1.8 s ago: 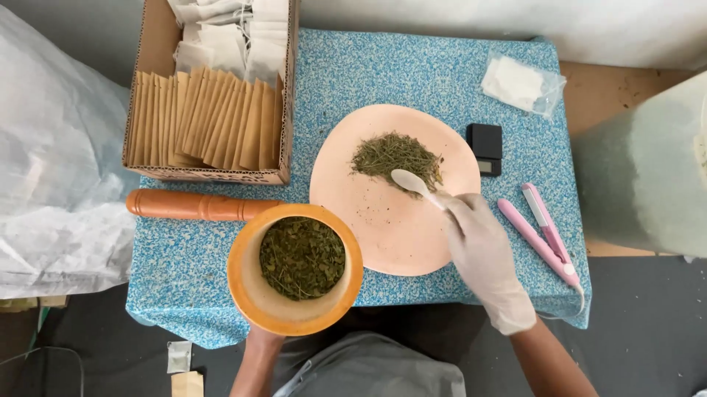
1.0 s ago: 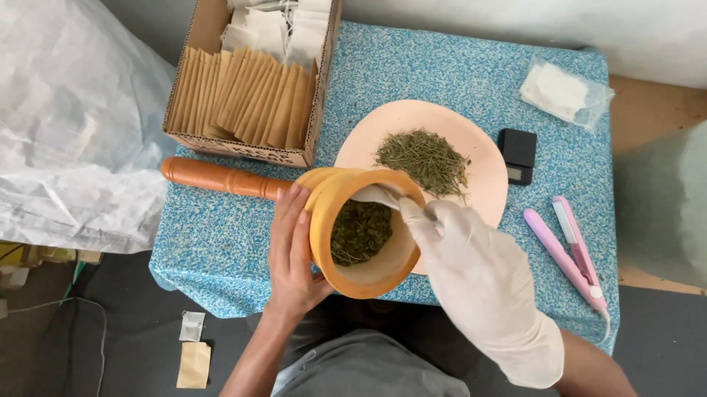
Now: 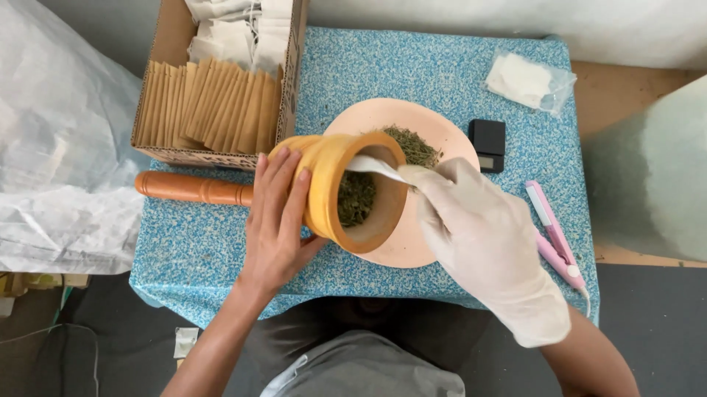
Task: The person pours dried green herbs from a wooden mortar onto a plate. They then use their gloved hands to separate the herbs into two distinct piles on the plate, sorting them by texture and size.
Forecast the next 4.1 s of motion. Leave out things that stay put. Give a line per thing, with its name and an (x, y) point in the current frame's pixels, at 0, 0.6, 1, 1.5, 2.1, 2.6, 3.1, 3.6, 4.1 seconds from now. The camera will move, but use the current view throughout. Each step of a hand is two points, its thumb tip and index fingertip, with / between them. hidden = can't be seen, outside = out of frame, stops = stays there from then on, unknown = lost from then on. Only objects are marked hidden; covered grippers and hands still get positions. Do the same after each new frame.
yellow wooden mortar: (340, 189) (343, 178) (346, 180) (332, 172) (356, 181) (377, 185) (391, 187) (374, 183) (347, 174)
white plastic spoon: (389, 172) (388, 166) (380, 169) (401, 176) (413, 201) hidden hidden hidden (407, 187)
crushed dark green herb leaves: (356, 198) (353, 191) (357, 193) hidden hidden hidden (438, 229) (420, 236) (404, 229)
left hand: (340, 215)/(311, 168) (336, 201)/(311, 153) (338, 204)/(319, 154) (302, 176)/(349, 165) (318, 178)/(382, 191) (343, 186)/(409, 206) (354, 187)/(420, 202) (339, 175)/(405, 188) (309, 172)/(376, 179)
right hand: (427, 193)/(405, 164) (416, 192)/(401, 157) (412, 196)/(394, 159) (424, 205)/(412, 175) (427, 226)/(418, 202) (435, 224)/(433, 206) (448, 226)/(446, 206) (435, 216)/(430, 194) (418, 210)/(407, 190)

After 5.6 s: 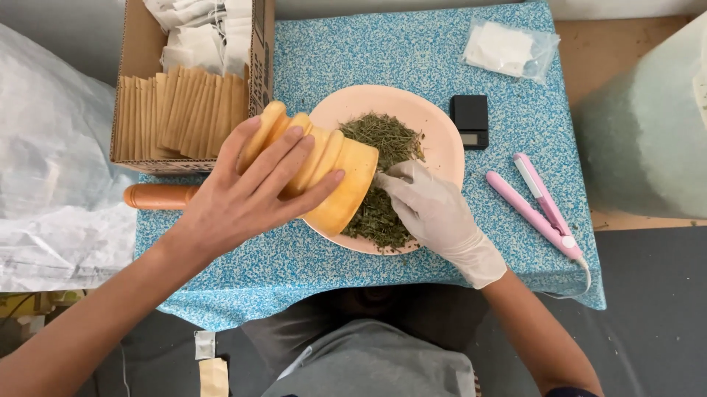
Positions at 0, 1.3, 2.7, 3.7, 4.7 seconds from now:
yellow wooden mortar: (313, 167) (305, 147) (322, 118) (327, 121) (315, 136)
crushed dark green herb leaves: (378, 218) (369, 216) (362, 208) (362, 208) (371, 211)
left hand: (278, 167)/(339, 164) (265, 146)/(334, 142) (306, 125)/(313, 87) (311, 146)/(308, 85) (287, 127)/(335, 125)
right hand: (396, 197)/(377, 179) (388, 199)/(364, 178) (370, 173)/(351, 144) (372, 170)/(353, 141) (390, 187)/(368, 168)

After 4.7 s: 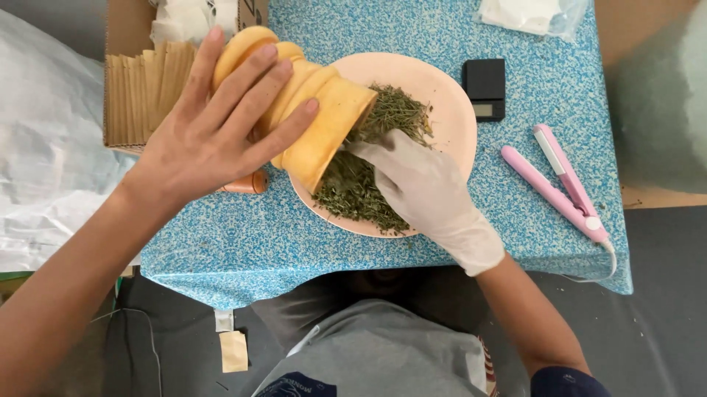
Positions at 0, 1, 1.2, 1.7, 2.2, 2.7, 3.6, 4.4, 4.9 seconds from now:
yellow wooden mortar: (296, 108) (301, 103) (289, 102) (292, 91) (287, 95) (268, 79) (286, 93) outside outside
white plastic spoon: hidden hidden (372, 160) (374, 150) (375, 149) (375, 147) (368, 164) outside outside
left hand: (265, 99)/(315, 95) (273, 98)/(334, 96) (260, 101)/(324, 92) (270, 86)/(330, 86) (257, 107)/(318, 92) (248, 91)/(304, 82) (238, 62)/(324, 96) (361, 14)/outside (360, 6)/outside
right hand: (384, 165)/(357, 144) (391, 172)/(369, 147) (411, 182)/(384, 153) (407, 176)/(381, 147) (398, 170)/(370, 138) (404, 174)/(382, 143) (390, 177)/(368, 150) outside outside

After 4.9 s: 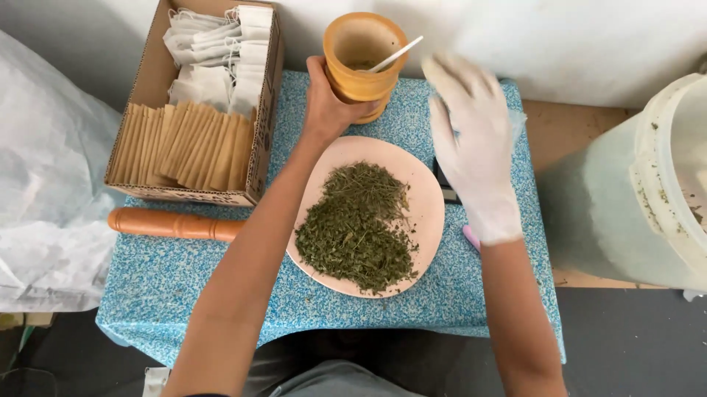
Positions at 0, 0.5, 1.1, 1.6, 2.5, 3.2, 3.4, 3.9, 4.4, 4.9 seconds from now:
yellow wooden mortar: (363, 68) (374, 63) (374, 63) (374, 63) (358, 70) (340, 74) (330, 80) stops
orange-brown wooden pestle: (181, 226) (181, 226) (198, 223) (198, 233) outside (313, 24) (314, 57) stops
pile of dried herb stems: (368, 190) (368, 190) (368, 190) (368, 190) (368, 190) (368, 190) (368, 190) (368, 190) (380, 202) (402, 188)
left hand: (379, 103)/(338, 58) (371, 206)/(359, 175) (216, 243)/(214, 215) (213, 242)/(206, 215) (372, 9)/outside (328, 23)/outside (315, 101)/(286, 69) (302, 257)/(295, 227) (291, 236)/(288, 209) (291, 235)/(287, 209)
right hand: (429, 104)/(422, 69) (447, 250)/(453, 222) (438, 258)/(455, 232) (476, 171)/(483, 142) (353, 101)/(380, 21) (318, 112)/(385, 33) (374, 148)/(395, 100) (435, 258)/(445, 227) (372, 250)/(386, 204) (363, 251)/(386, 192)

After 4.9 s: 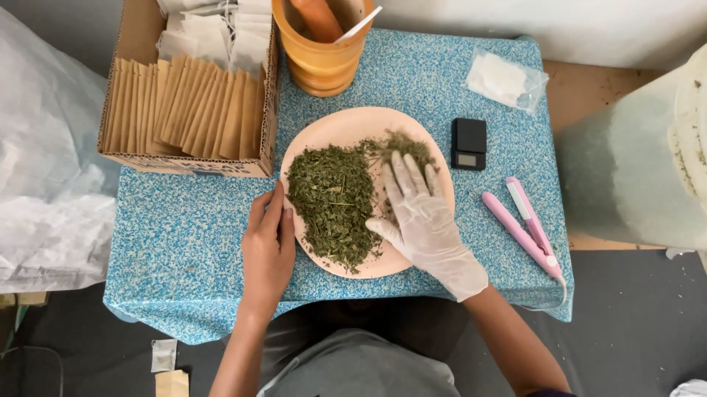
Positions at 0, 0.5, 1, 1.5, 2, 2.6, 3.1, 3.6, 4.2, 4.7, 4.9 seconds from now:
left hand: (287, 209)/(281, 182) (286, 209)/(281, 182) (284, 208)/(279, 179) (287, 208)/(286, 181) (287, 211)/(291, 183) (343, 152)/(352, 141) (341, 178)/(345, 176) (343, 177)/(334, 174) (347, 175)/(343, 160) (336, 157)/(346, 153) (333, 156)/(346, 152)
right hand: (363, 224)/(385, 162) (358, 243)/(377, 180) (346, 199)/(368, 141) (349, 201)/(354, 191) (360, 204)/(363, 203) (382, 156)/(383, 153) (409, 139)/(413, 139) (380, 143)/(386, 140) (372, 137)/(377, 133) (376, 135)/(386, 134) (385, 132)/(396, 129)

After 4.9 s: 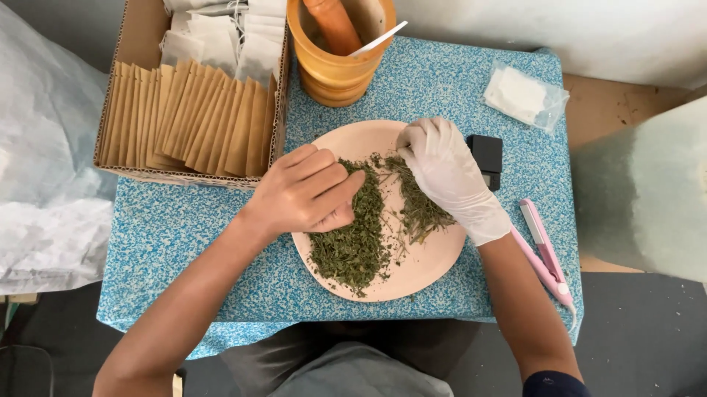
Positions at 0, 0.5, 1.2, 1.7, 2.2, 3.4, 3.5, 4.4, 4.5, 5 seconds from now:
left hand: (346, 186)/(359, 179) (346, 188)/(359, 183) (349, 192)/(362, 185) (350, 195)/(360, 187) (360, 222)/(354, 198) (363, 231)/(352, 203) stops
right hand: (397, 149)/(408, 146) (397, 160)/(411, 157) (386, 167)/(397, 167) (403, 160)/(411, 161) (426, 163)/(432, 161) (391, 179)/(402, 170) (395, 172)/(409, 166) (396, 205)/(406, 200) (393, 216)/(407, 204) (392, 218)/(407, 212)

